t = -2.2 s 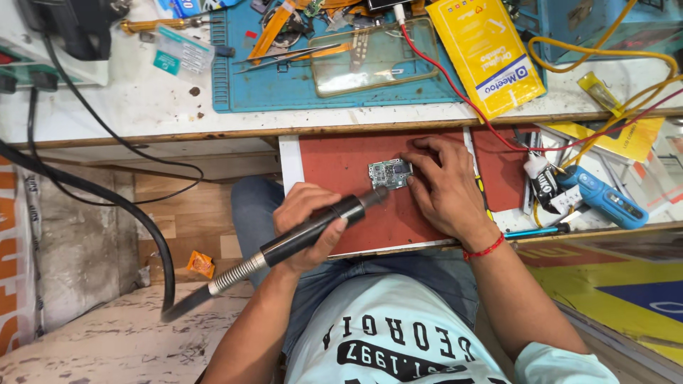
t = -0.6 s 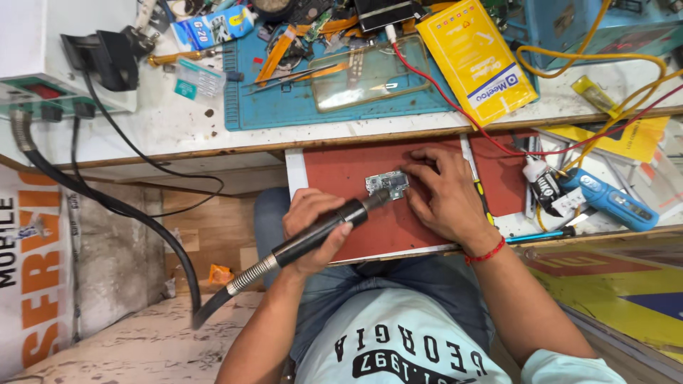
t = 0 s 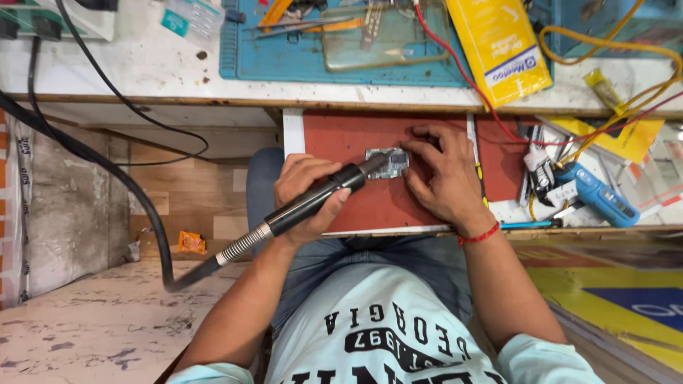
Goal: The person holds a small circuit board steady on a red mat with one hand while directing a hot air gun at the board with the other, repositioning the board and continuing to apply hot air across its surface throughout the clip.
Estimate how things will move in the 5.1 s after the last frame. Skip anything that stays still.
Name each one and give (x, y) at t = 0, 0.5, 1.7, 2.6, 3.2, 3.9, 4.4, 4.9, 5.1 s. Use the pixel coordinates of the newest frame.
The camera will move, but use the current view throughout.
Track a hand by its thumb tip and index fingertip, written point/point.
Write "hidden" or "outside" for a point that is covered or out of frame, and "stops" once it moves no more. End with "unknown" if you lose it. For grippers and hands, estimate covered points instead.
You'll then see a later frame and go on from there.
black hot air gun: (316, 199) (312, 195) (310, 203) (312, 198) (322, 213) (317, 216) (320, 215) stops

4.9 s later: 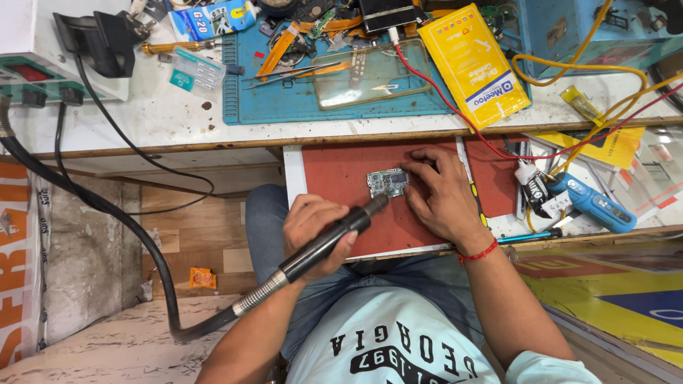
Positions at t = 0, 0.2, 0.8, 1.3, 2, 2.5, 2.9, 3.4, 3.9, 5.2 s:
black hot air gun: (326, 243) (324, 240) (321, 233) (324, 237) (322, 239) (313, 237) (318, 246) (316, 247) (317, 240) (315, 228)
right hand: (408, 189)/(404, 165) (408, 189)/(405, 165) (405, 194)/(400, 170) (405, 193)/(400, 170) (400, 203)/(395, 170) (393, 205)/(395, 173) (403, 203)/(397, 171) (408, 195)/(401, 170) stops

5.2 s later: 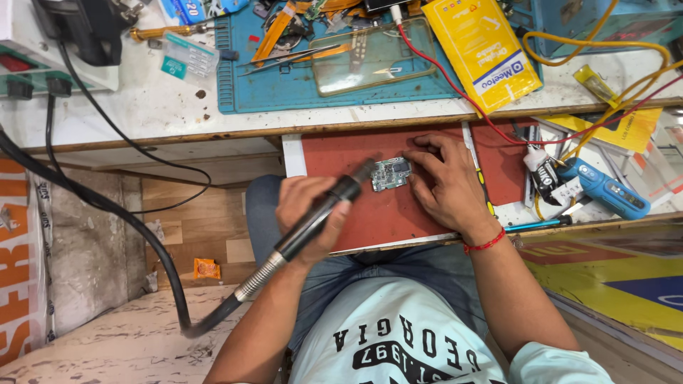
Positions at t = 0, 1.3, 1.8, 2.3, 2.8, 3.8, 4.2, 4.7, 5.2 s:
black hot air gun: (317, 219) (320, 228) (320, 228) (322, 232) (322, 231) (330, 228) (313, 222) stops
left hand: (348, 205)/(333, 187) (346, 214)/(335, 193) (347, 211)/(335, 192) (349, 215)/(336, 194) (347, 213)/(336, 194) (358, 217)/(348, 195) (347, 214)/(337, 196) stops

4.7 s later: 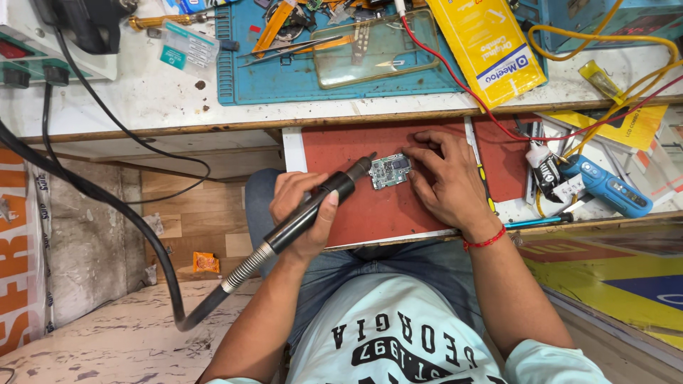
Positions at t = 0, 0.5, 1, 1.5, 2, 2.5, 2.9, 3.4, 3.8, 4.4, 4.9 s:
black hot air gun: (309, 212) (310, 217) (316, 216) (311, 215) (312, 215) (312, 218) (320, 222) stops
right hand: (413, 173)/(407, 151) (412, 175)/(407, 151) (412, 173)/(407, 150) (400, 188)/(397, 151) (399, 186)/(399, 150) (400, 186)/(400, 150) (409, 179)/(406, 146) (412, 174)/(408, 149) (412, 173)/(409, 149) (405, 188)/(401, 153) (400, 183)/(418, 163)

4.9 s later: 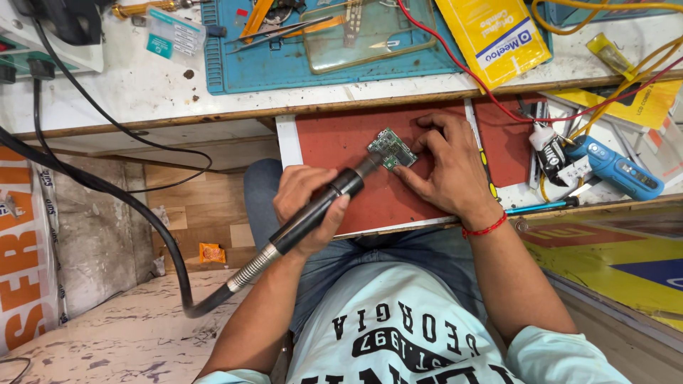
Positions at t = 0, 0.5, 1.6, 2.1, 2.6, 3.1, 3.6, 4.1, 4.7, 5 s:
right hand: (399, 169)/(417, 148) (414, 166)/(403, 138) (413, 157)/(408, 132) (413, 157)/(408, 131) (414, 157)/(408, 132) (415, 158)/(409, 132) (413, 157)/(407, 131) (413, 157)/(408, 131) (410, 162)/(405, 134) (409, 162)/(403, 134)

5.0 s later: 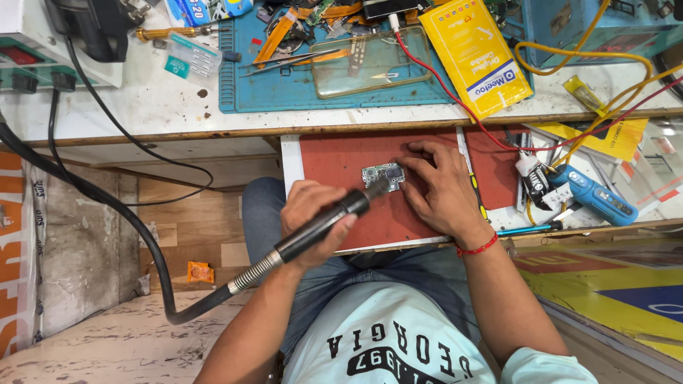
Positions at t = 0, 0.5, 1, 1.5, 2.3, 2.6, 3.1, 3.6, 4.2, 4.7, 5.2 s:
black hot air gun: (322, 227) (326, 231) (326, 235) (320, 231) (318, 229) (308, 220) (307, 216) (320, 233) (310, 229) (309, 225) (330, 238)
left hand: (347, 210)/(334, 190) (352, 215)/(341, 193) (352, 218)/(341, 196) (345, 215)/(335, 196) (341, 211)/(329, 193) (340, 211)/(328, 193) (338, 206)/(325, 188) (345, 217)/(332, 197) (345, 223)/(331, 200) (347, 222)/(332, 197) (357, 227)/(344, 202)
right hand: (405, 186)/(399, 159) (406, 186)/(399, 159) (405, 186)/(400, 160) (404, 185)/(400, 160) (391, 193)/(393, 158) (391, 194)/(393, 158) (392, 194)/(394, 158) (408, 184)/(407, 157) stops

